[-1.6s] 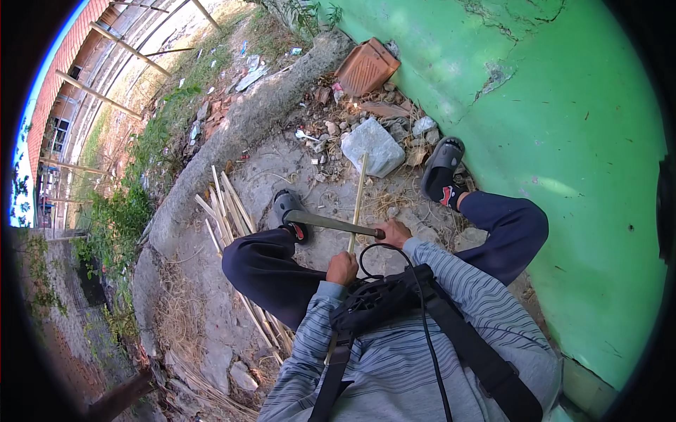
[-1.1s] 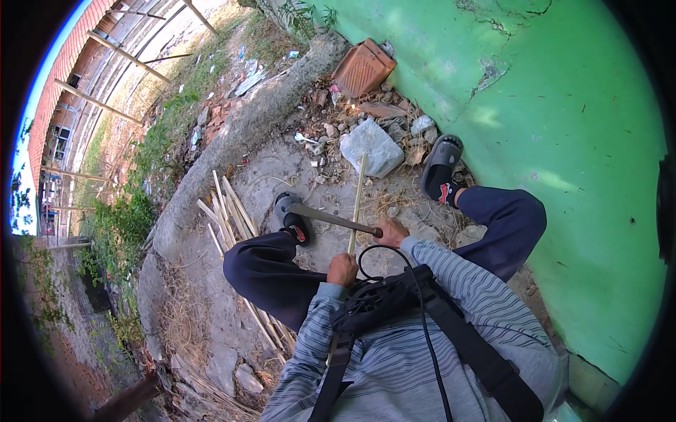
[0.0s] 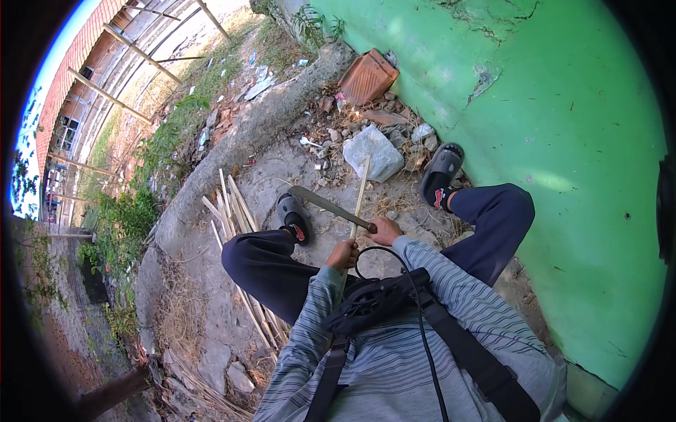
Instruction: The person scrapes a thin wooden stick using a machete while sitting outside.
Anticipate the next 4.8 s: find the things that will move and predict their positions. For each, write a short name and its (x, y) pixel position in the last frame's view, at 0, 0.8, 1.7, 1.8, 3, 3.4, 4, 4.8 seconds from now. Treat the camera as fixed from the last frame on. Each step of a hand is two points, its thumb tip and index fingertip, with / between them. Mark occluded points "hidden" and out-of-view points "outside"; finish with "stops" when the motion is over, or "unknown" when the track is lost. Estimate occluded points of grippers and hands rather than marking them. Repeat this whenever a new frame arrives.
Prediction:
left hand: (353, 237)/(354, 247) (355, 237)/(354, 248) (349, 242)/(347, 255) (350, 243)/(348, 255) (362, 239)/(358, 246) (360, 250)/(355, 252) (362, 246)/(353, 254) (362, 237)/(354, 240)

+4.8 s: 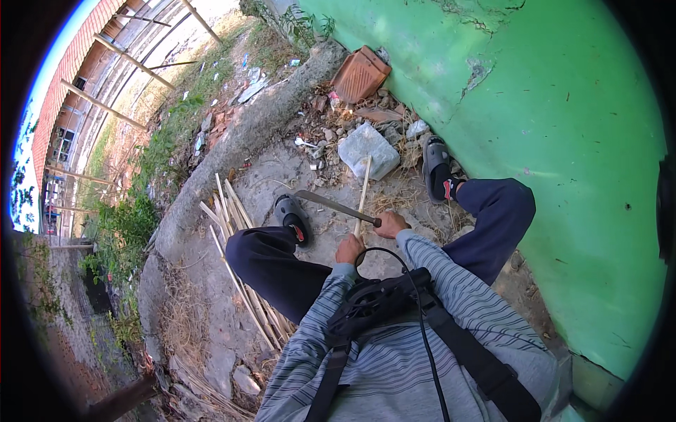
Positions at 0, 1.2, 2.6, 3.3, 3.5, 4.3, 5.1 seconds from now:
machete: (340, 207) (343, 207) (346, 188) (345, 186) (347, 179) (342, 181) (356, 183)
thin wooden stick: (356, 237) (357, 236) (347, 253) (342, 257) (338, 259) (335, 259) (331, 273)
left hand: (361, 236)/(354, 240) (362, 236)/(356, 243) (353, 253)/(348, 259) (349, 265)/(341, 269) (342, 268)/(336, 272) (339, 273)/(333, 278) (334, 284)/(327, 290)
right hand: (375, 228)/(381, 226) (375, 229)/(380, 226) (375, 219)/(382, 216) (376, 214)/(382, 211) (376, 206)/(381, 204) (377, 202)/(381, 198) (382, 210)/(389, 211)

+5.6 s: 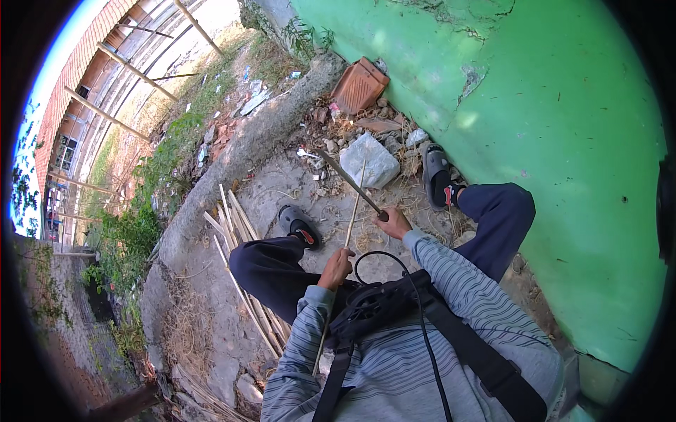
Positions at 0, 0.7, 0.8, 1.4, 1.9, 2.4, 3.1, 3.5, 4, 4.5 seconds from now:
machete: (356, 188) (330, 213) (330, 212) (339, 204) (339, 202) (335, 215) (335, 209) (334, 214) (339, 211) (330, 226)
thin wooden stick: (343, 256) (349, 243) (350, 242) (353, 247) (350, 252) (351, 255) (355, 239) stops
left hand: (347, 249)/(351, 262) (349, 242)/(350, 252) (351, 242)/(352, 251) (357, 250)/(351, 253) (354, 262)/(347, 264) (354, 260)/(348, 263) (357, 244)/(362, 254) stops
right hand: (373, 219)/(383, 219) (360, 235)/(367, 234) (362, 232)/(368, 232) (365, 224)/(374, 226) (367, 220)/(377, 223) (366, 228)/(376, 229) (367, 227)/(375, 225) (364, 230)/(376, 227) (370, 226)/(381, 222) (363, 238)/(375, 231)

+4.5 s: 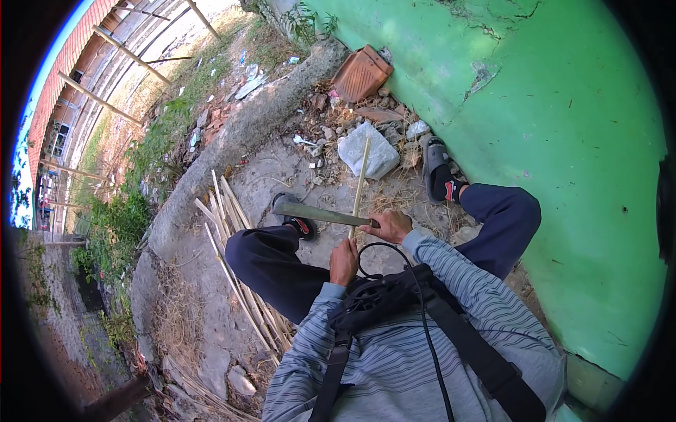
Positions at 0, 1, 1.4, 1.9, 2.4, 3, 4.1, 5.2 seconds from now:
machete: (328, 216) (354, 184) (349, 187) (339, 207) (365, 185) (354, 193) (386, 189) (392, 80)
thin wooden stick: (352, 234) (356, 244) (351, 248) (347, 257) (343, 270) (339, 274) (347, 240) (305, 165)
left hand: (355, 240)/(350, 247) (358, 257)/(353, 254) (355, 257)/(349, 257) (349, 266)/(341, 269) (344, 281)/(336, 280) (341, 286)/(333, 285) (358, 241)/(346, 252) (304, 167)/(313, 182)
right hand: (362, 230)/(374, 223) (377, 202)/(390, 207) (376, 206)/(388, 207) (371, 217)/(382, 216) (387, 200)/(398, 207) (380, 205)/(392, 208) (398, 224)/(404, 217) (412, 130)/(412, 145)

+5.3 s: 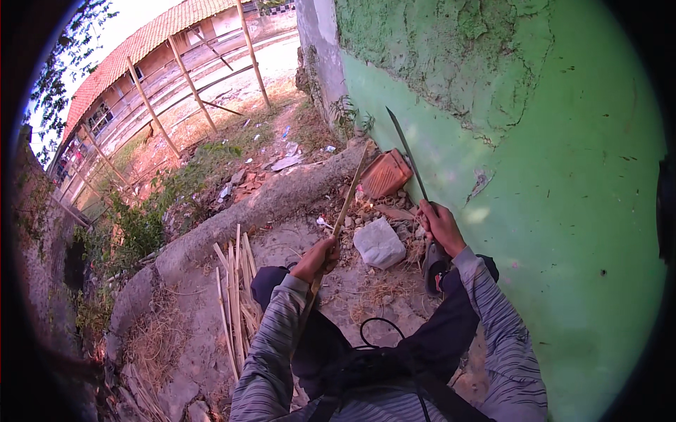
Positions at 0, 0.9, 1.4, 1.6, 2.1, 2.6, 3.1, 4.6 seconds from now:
machete: (411, 160) (336, 205) (335, 211) (332, 216) (332, 214) (342, 186) (345, 181) (335, 204)
thin wooden stick: (334, 237) (341, 240) (343, 240) (347, 242) (347, 242) (348, 244) (345, 248) (348, 243)
left hand: (334, 236)/(335, 250) (344, 221)/(350, 233) (347, 220)/(352, 229) (357, 226)/(354, 231) (365, 228)/(353, 235) (361, 238)/(352, 239) (355, 244)/(348, 246) (354, 227)/(357, 235)
right hand: (423, 202)/(421, 218) (373, 224)/(374, 215) (379, 223)/(381, 217) (377, 222)/(378, 219) (376, 221)/(379, 219) (378, 211)/(381, 208) (379, 208)/(383, 207) (375, 219)/(379, 217)

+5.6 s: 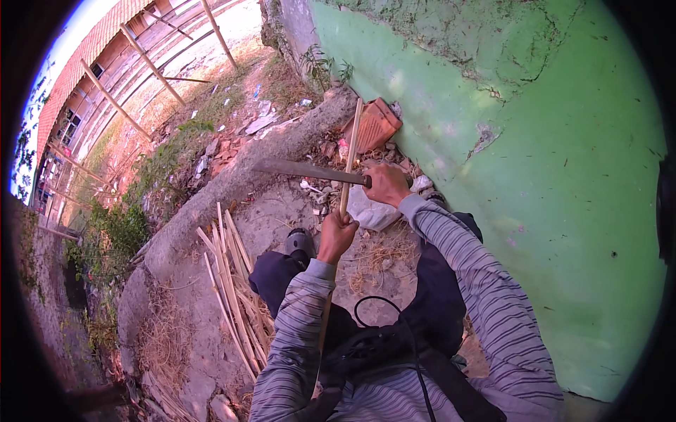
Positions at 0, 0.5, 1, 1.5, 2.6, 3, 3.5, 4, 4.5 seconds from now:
machete: (318, 172) (317, 164) (315, 160) (302, 181) (306, 178) (315, 167) (339, 137) (320, 164) (307, 220)
thin wooden stick: (341, 226) (337, 228) (336, 233) (328, 240) (329, 261) (328, 272) (334, 277) (332, 243) (332, 241)
left hand: (358, 224)/(344, 225) (350, 230)/(337, 230) (350, 242)/(335, 243) (345, 255)/(330, 256) (348, 284)/(329, 285) (348, 294)/(327, 294) (350, 303)/(328, 304) (337, 245)/(329, 265) (339, 235)/(339, 246)
right hand: (364, 186)/(370, 182) (365, 182)/(368, 178) (362, 182)/(364, 178) (353, 194)/(359, 189) (361, 185)/(364, 180) (367, 179)/(371, 177) (378, 165)/(383, 162) (366, 189)/(369, 183) (359, 229)/(360, 226)

